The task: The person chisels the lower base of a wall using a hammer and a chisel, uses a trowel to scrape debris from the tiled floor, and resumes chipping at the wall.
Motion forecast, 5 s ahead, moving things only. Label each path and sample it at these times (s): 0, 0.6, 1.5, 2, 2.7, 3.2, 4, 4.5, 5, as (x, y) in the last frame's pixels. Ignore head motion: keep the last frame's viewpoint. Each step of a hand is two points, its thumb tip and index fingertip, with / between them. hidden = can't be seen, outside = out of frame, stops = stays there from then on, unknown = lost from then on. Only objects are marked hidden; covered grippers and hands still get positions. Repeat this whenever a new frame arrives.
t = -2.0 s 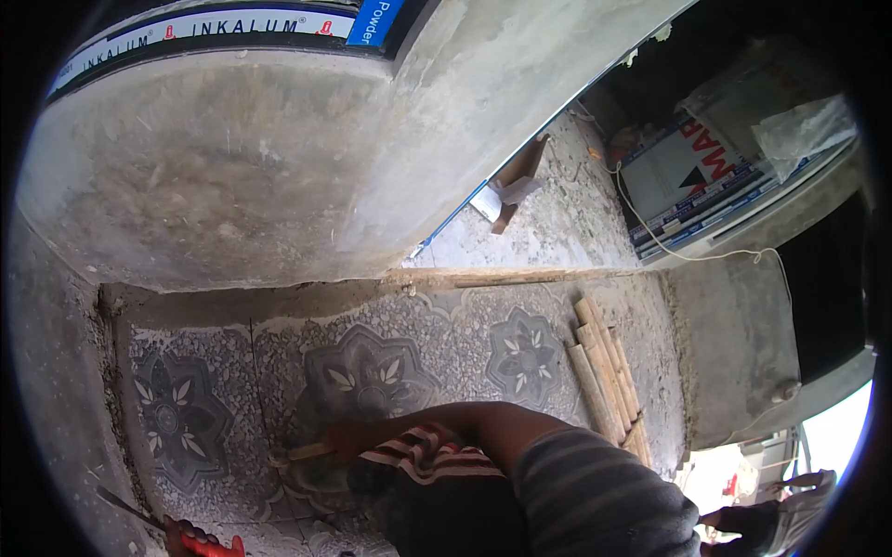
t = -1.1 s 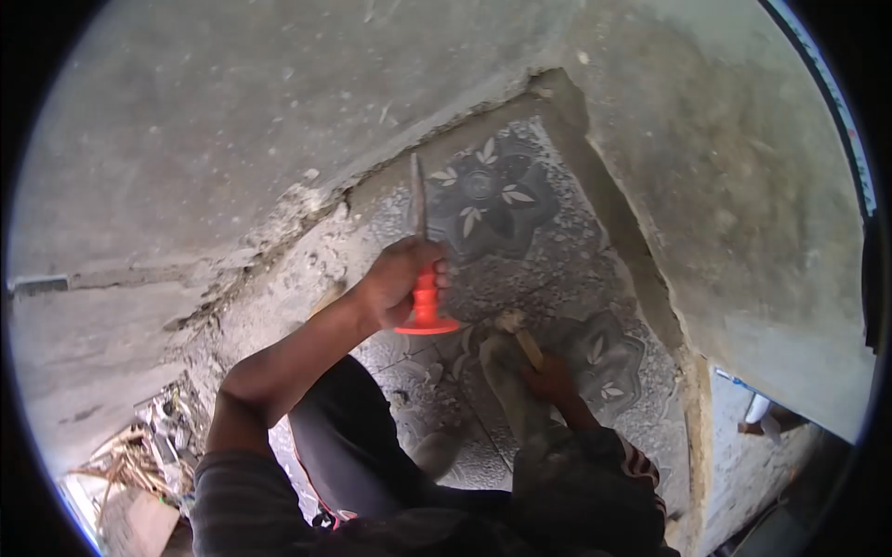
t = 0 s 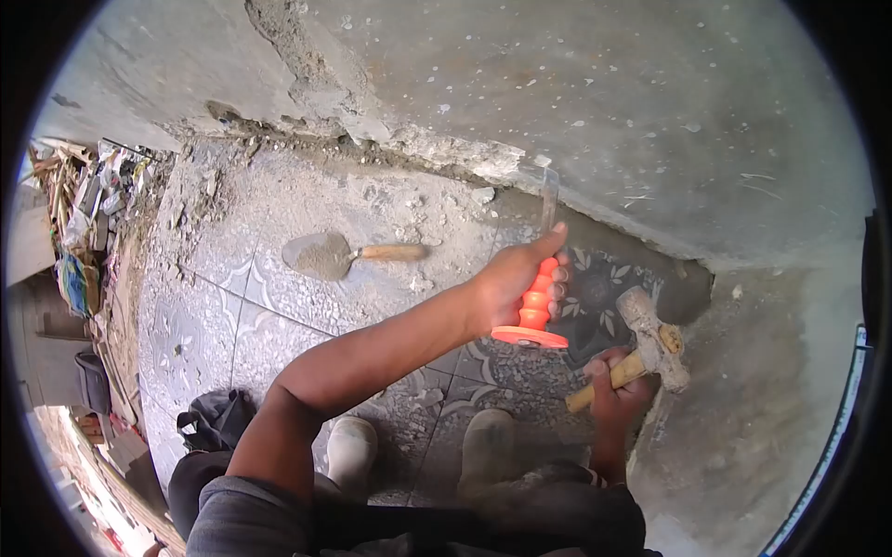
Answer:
chisel with orange grip and guard: (539, 278) (531, 280) (550, 283) (577, 272) (569, 264) (592, 259) (595, 254) (594, 270) (600, 260)
wooden-handled ball-peen hammer: (634, 361) (632, 432) (640, 511) (661, 533) (597, 378) (673, 464) (643, 377) (683, 414) (713, 479)
left hand: (562, 231)/(561, 263) (554, 217)/(549, 239) (572, 221)/(558, 239) (582, 219)/(573, 231) (571, 223)/(561, 228) (590, 213)/(583, 218) (595, 213)/(589, 216) (594, 232)/(588, 234) (599, 209)/(591, 212)
right hand: (600, 363)/(600, 371) (574, 414)/(585, 422) (594, 479)/(610, 466) (625, 475)/(626, 476) (564, 386)/(579, 402) (604, 449)/(627, 441) (592, 382)/(606, 385) (619, 402)/(633, 415) (675, 431)/(674, 447)

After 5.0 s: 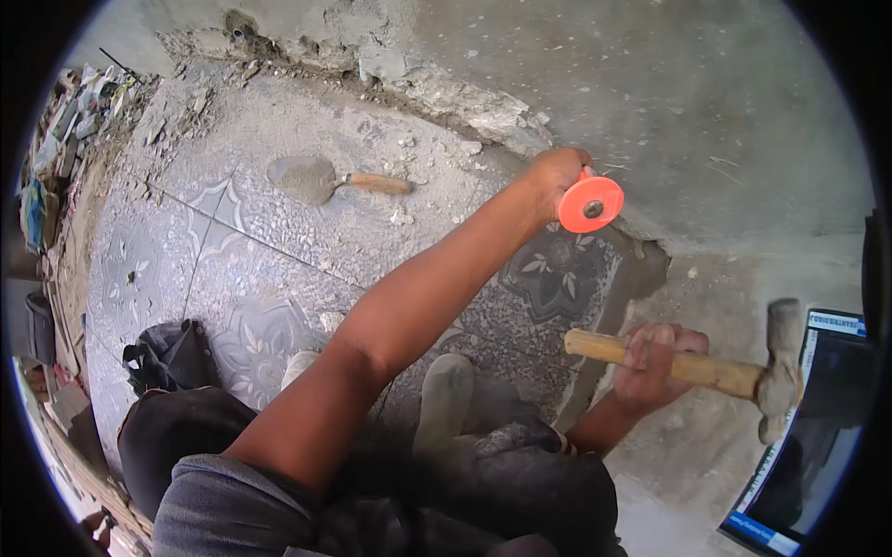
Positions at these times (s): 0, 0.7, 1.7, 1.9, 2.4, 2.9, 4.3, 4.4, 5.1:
chisel with orange grip and guard: (590, 201) (598, 196) (595, 183) (595, 193) (562, 183) (570, 175) stops
wooden-handled ball-peen hammer: (711, 370) (638, 320) (626, 283) (727, 398) (643, 327) (613, 253) (634, 268) (711, 333) (592, 256)
left hand: (593, 159)/(588, 159) (591, 157)/(587, 157) (594, 144)/(592, 146) (587, 152)/(584, 154) (567, 142)/(545, 149) (573, 135)/(557, 140) stops
right hand: (671, 326)/(671, 344) (605, 282)/(614, 296) (583, 286)/(593, 295) (725, 353)/(721, 370) (585, 308)/(598, 316) (570, 269)/(584, 249) (589, 280)/(594, 279) (662, 300)/(674, 305) (567, 273)/(569, 271)

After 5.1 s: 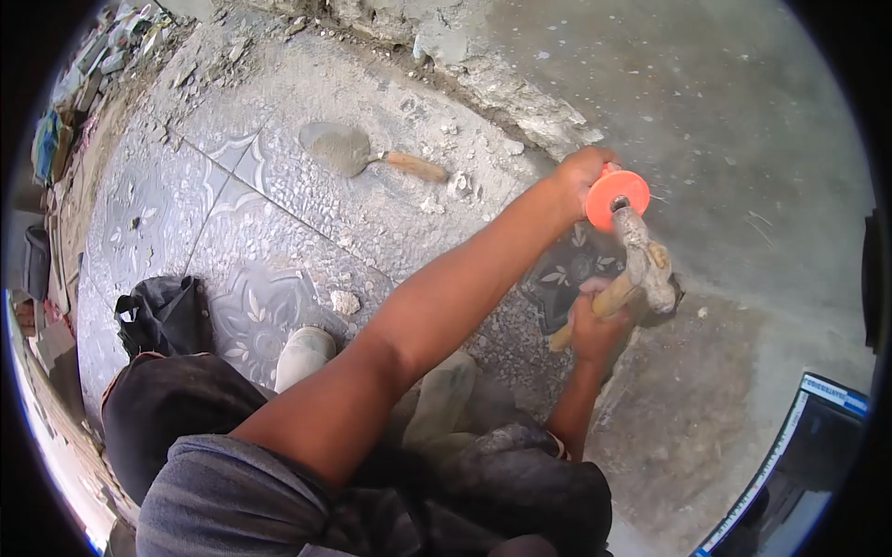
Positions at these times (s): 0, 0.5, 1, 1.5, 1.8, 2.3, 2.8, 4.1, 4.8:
chisel with orange grip and guard: (615, 196) (614, 186) (566, 160) (573, 231) (570, 198) (581, 198) (585, 201) (589, 194) (575, 201)
wooden-handled ball-peen hammer: (624, 285) (629, 291) (657, 301) (682, 401) (682, 382) (639, 409) (618, 378) (604, 298) (670, 378)
left hand: (622, 163)/(611, 164) (624, 155)/(616, 156) (559, 142)/(565, 145) (591, 189)/(576, 193) (593, 159)/(578, 163) (595, 159)/(577, 161) (596, 165)/(579, 166) (597, 159)/(581, 159) (589, 164)/(578, 165)
right hand: (598, 297)/(600, 296) (597, 296)/(606, 287) (614, 306)/(623, 302) (667, 370)/(675, 367) (644, 346)/(655, 340) (605, 330)/(617, 320) (595, 316)/(604, 313) (569, 284)/(573, 277) (627, 326)/(632, 326)

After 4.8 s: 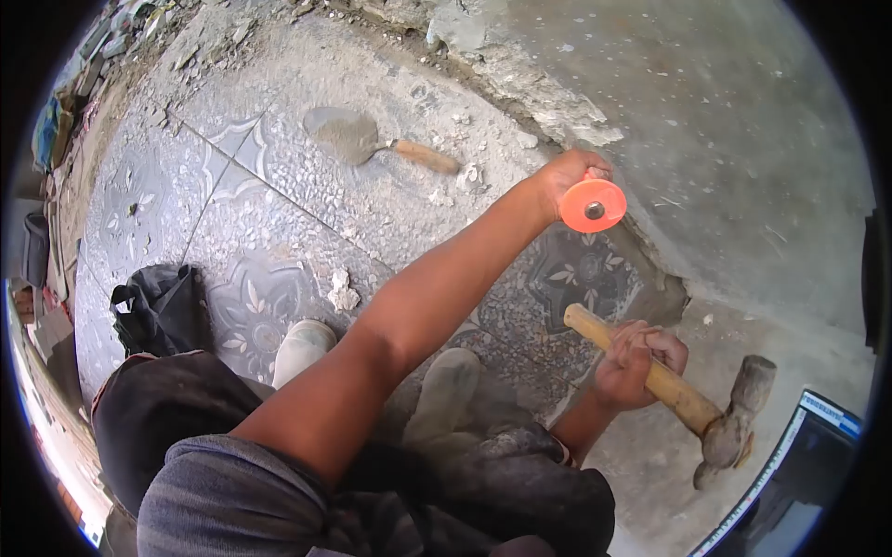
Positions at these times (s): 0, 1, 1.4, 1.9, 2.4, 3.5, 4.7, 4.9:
chisel with orange grip and guard: (592, 202) (602, 194) (609, 191) (607, 189) (611, 185) (585, 212) (559, 267) (539, 252)
wooden-handled ball-peen hammer: (682, 397) (618, 335) (628, 313) (626, 275) (662, 307) (646, 349) (609, 341) (605, 336)
left hand: (609, 165)/(597, 165) (613, 161)/(599, 161) (614, 158)/(605, 160) (617, 157)/(609, 161) (612, 156)/(604, 156) (601, 174)/(584, 176) (582, 232)/(572, 234) (563, 227)/(557, 228)
right hand: (642, 340)/(648, 341) (603, 301)/(602, 302) (605, 290)/(614, 283) (600, 287)/(602, 281) (613, 310)/(619, 306) (606, 325)/(614, 320) (571, 338)/(574, 335) (567, 334)/(568, 333)

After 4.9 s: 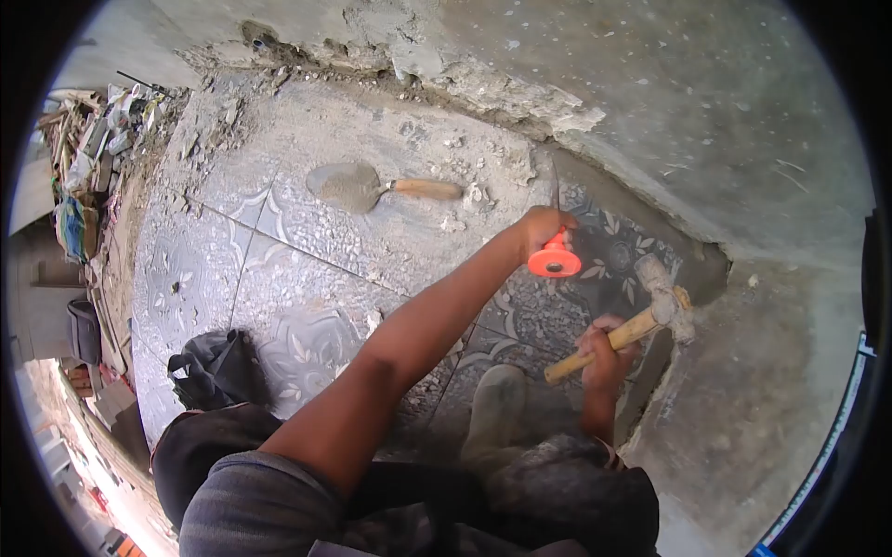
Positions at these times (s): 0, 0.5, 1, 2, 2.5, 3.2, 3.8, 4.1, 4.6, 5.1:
chisel with orange grip and guard: (555, 255) (455, 196) (512, 281) (239, 243) (227, 255) (217, 262) (220, 270) (210, 277) (214, 282) (185, 281)
wooden-handled ball-peen hammer: (634, 327) (623, 324) (520, 254) (269, 261) (255, 270) (241, 267) (245, 267) (232, 265) (236, 271) (204, 268)
wooden-handled trowel: (379, 188) (379, 188) (379, 188) (571, 251) (385, 169) (355, 131) (311, 161) (409, 351) (380, 240) (313, 249)
left hand: (573, 224)/(567, 227) (480, 165)/(471, 185) (536, 235)/(526, 235) (244, 221)/(246, 215) (231, 229)/(232, 225) (216, 238)/(217, 236) (215, 238)/(217, 236) (198, 245)/(201, 245) (202, 249)/(204, 247) (173, 251)/(175, 252)
right hand: (595, 333)/(595, 332) (597, 331)/(598, 325) (537, 297)/(543, 266) (544, 266)/(555, 267) (374, 211)/(389, 203) (327, 186)/(352, 169) (308, 197)/(314, 190) (463, 353)/(452, 340) (415, 244)/(407, 243) (303, 252)/(300, 254)

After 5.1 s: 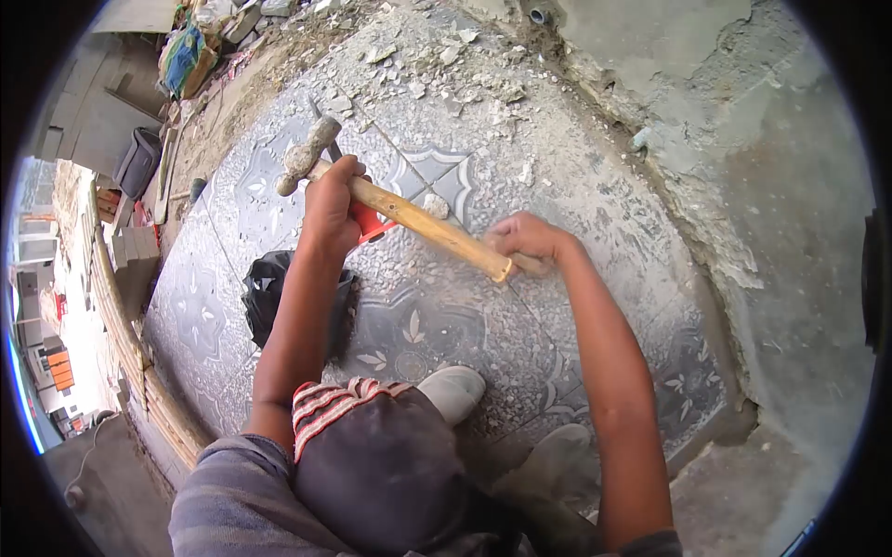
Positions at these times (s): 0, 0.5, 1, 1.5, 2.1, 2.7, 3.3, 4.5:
chisel with orange grip and guard: (357, 206) (365, 210) (315, 199) (344, 202) (403, 230) (544, 379) (637, 368) (751, 388)
wooden-handled ball-peen hammer: (392, 207) (395, 210) (344, 189) (375, 189) (425, 222) (597, 343) (697, 447) (698, 537)
wooden-handled trowel: (499, 251) (564, 238) (527, 97) (489, 120) (535, 206) stops
left hand: (362, 164)/(360, 166) (367, 174)/(365, 179) (305, 165)/(306, 172) (336, 165)/(335, 171) (398, 187)/(397, 193) (609, 348)/(585, 327) (667, 371)/(650, 369) (774, 363)/(765, 364)
right hand: (496, 251)/(485, 247) (519, 257)/(552, 244) (508, 144)/(531, 122) (476, 173)/(489, 154) (569, 227)/(575, 216) (600, 387)/(604, 354) (686, 466)/(697, 459) (716, 486)/(719, 495)

